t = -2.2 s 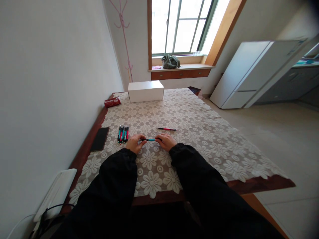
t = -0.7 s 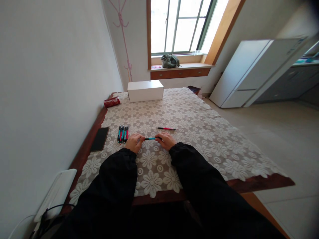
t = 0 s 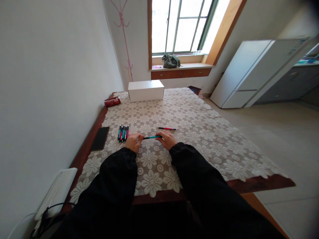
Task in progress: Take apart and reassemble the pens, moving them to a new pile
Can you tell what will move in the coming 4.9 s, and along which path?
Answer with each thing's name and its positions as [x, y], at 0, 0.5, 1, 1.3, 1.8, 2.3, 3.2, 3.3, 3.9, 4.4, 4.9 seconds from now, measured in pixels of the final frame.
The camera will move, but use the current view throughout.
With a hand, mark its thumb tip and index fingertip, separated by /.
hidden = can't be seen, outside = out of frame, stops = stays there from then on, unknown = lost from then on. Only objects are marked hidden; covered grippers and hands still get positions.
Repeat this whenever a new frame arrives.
left hand: [143, 136]/[144, 140] [144, 138]/[144, 143] [141, 135]/[141, 138] [140, 133]/[139, 141] [141, 135]/[138, 143] [142, 138]/[137, 145] [144, 139]/[139, 145] [144, 139]/[140, 144] [145, 139]/[141, 145] stops
right hand: [155, 139]/[155, 137] [157, 137]/[156, 136] [158, 135]/[157, 133] [158, 136]/[157, 135] [157, 137]/[156, 137] [156, 137]/[158, 139] [162, 131]/[162, 136] stops

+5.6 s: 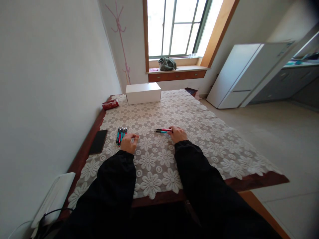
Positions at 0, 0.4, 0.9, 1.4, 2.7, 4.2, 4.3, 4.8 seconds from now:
teal and black pen: [163, 132] [165, 132] [164, 130] [171, 127] stops
red and black pen: [165, 130] [166, 130] [165, 129] [172, 126] stops
red and black pen: [126, 131] [126, 131] [126, 131] [126, 131] [150, 132] [150, 140] stops
left hand: [138, 137]/[137, 139] [138, 136]/[137, 138] [138, 137]/[138, 139] [133, 137]/[132, 135] [150, 146]/[149, 145] [147, 144]/[147, 149] [148, 144]/[148, 147] [149, 147]/[148, 144]
right hand: [168, 132]/[168, 130] [171, 132]/[172, 132] [168, 132]/[168, 130] [174, 130]/[177, 132] [149, 140]/[145, 142] [150, 146]/[151, 146] stops

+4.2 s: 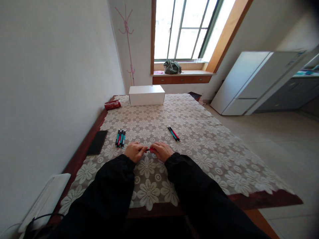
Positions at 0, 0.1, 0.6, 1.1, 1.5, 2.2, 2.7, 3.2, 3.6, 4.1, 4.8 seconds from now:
left hand: [147, 149]/[146, 154] [148, 149]/[147, 151] [149, 152]/[148, 149] [148, 151]/[148, 149] [148, 151]/[148, 149] [149, 151]/[149, 148] [149, 151]/[148, 148] [149, 151]/[148, 149] [147, 150]/[148, 150] [147, 150]/[147, 149] [144, 149]/[145, 147]
right hand: [150, 151]/[151, 151] [150, 152]/[151, 151] [150, 151]/[151, 150] [150, 150]/[150, 150] [150, 150]/[150, 149] [150, 150]/[150, 149] [150, 150]/[150, 149] [150, 150]/[150, 150] [150, 151]/[150, 150] [152, 149]/[149, 148] [157, 147]/[153, 146]

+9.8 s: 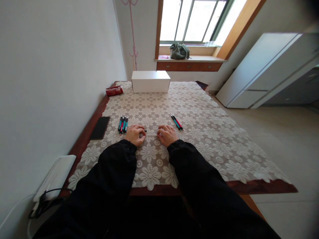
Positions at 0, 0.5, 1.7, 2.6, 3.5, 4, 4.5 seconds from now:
left hand: [145, 137]/[145, 137] [145, 136]/[145, 136] [143, 136]/[143, 135] [143, 135]/[143, 136] [142, 135]/[143, 135] [139, 133]/[142, 133] [142, 134]/[143, 135]

